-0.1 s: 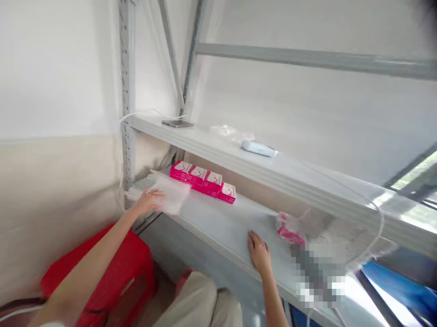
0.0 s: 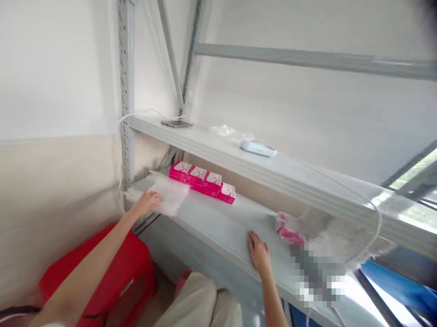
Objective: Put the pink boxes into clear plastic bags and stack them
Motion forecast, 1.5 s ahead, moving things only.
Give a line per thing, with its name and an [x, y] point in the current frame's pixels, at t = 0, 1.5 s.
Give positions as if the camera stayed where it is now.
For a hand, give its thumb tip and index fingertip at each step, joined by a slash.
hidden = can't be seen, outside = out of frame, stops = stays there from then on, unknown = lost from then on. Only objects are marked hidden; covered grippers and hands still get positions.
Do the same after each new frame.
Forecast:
clear plastic bag: [166, 194] [242, 234]
left hand: [158, 204]/[162, 202] [225, 251]/[233, 251]
right hand: [250, 241]/[249, 233] [242, 248]/[238, 249]

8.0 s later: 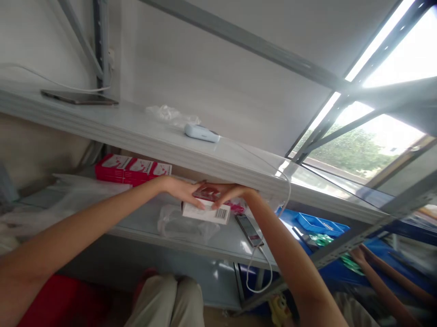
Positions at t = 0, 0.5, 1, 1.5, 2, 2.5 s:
small stack of pink and white boxes: [206, 206] [194, 219] [200, 222] [202, 227] [205, 229] [204, 207]
left hand: [204, 209]/[212, 186] [192, 226]/[200, 201] [182, 231]/[186, 203] [185, 243]/[188, 217] [192, 252]/[196, 204] [194, 220]/[201, 191]
right hand: [210, 212]/[194, 193] [198, 227]/[188, 210] [205, 231]/[195, 207] [210, 239]/[198, 211] [213, 241]/[202, 209] [205, 211]/[202, 193]

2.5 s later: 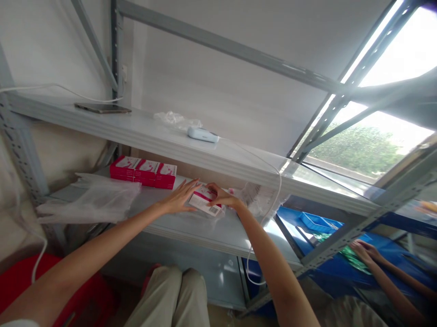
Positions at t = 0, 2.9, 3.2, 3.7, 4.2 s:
clear plastic bag: [205, 211] [193, 225] [197, 225] [197, 226] [198, 216]
small stack of pink and white boxes: [206, 201] [202, 238] [194, 225] [194, 225] [197, 222]
left hand: [197, 211]/[203, 186] [196, 248]/[203, 236] [198, 246]/[203, 245] [191, 246]/[194, 245] [181, 190]/[180, 198]
right hand: [207, 204]/[204, 188] [200, 232]/[194, 225] [207, 243]/[192, 216] [201, 234]/[192, 208] [220, 209]/[218, 206]

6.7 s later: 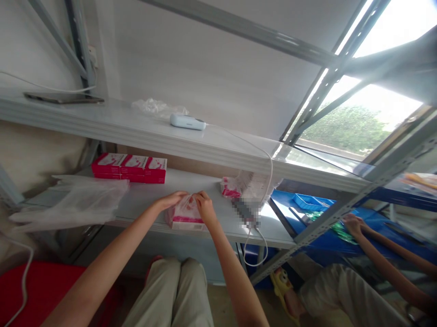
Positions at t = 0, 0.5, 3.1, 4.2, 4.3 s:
clear plastic bag: [187, 210] [186, 209] hidden [235, 194] [234, 193]
small stack of pink and white boxes: [187, 215] [186, 213] hidden [233, 197] [233, 197]
left hand: [188, 200]/[189, 199] [175, 197]/[179, 198] [240, 195]/[243, 191] [230, 191]/[229, 193] [229, 192]/[228, 191]
right hand: [196, 198]/[190, 199] [205, 208]/[199, 208] [240, 192]/[247, 190] [240, 196]/[244, 194] [239, 196]/[243, 193]

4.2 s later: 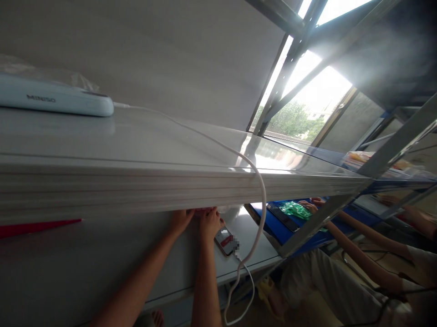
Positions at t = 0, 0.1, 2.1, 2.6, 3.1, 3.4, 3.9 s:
clear plastic bag: [201, 213] [200, 212] [194, 201] stops
clear plastic bag: hidden hidden outside outside outside [121, 270] [122, 276]

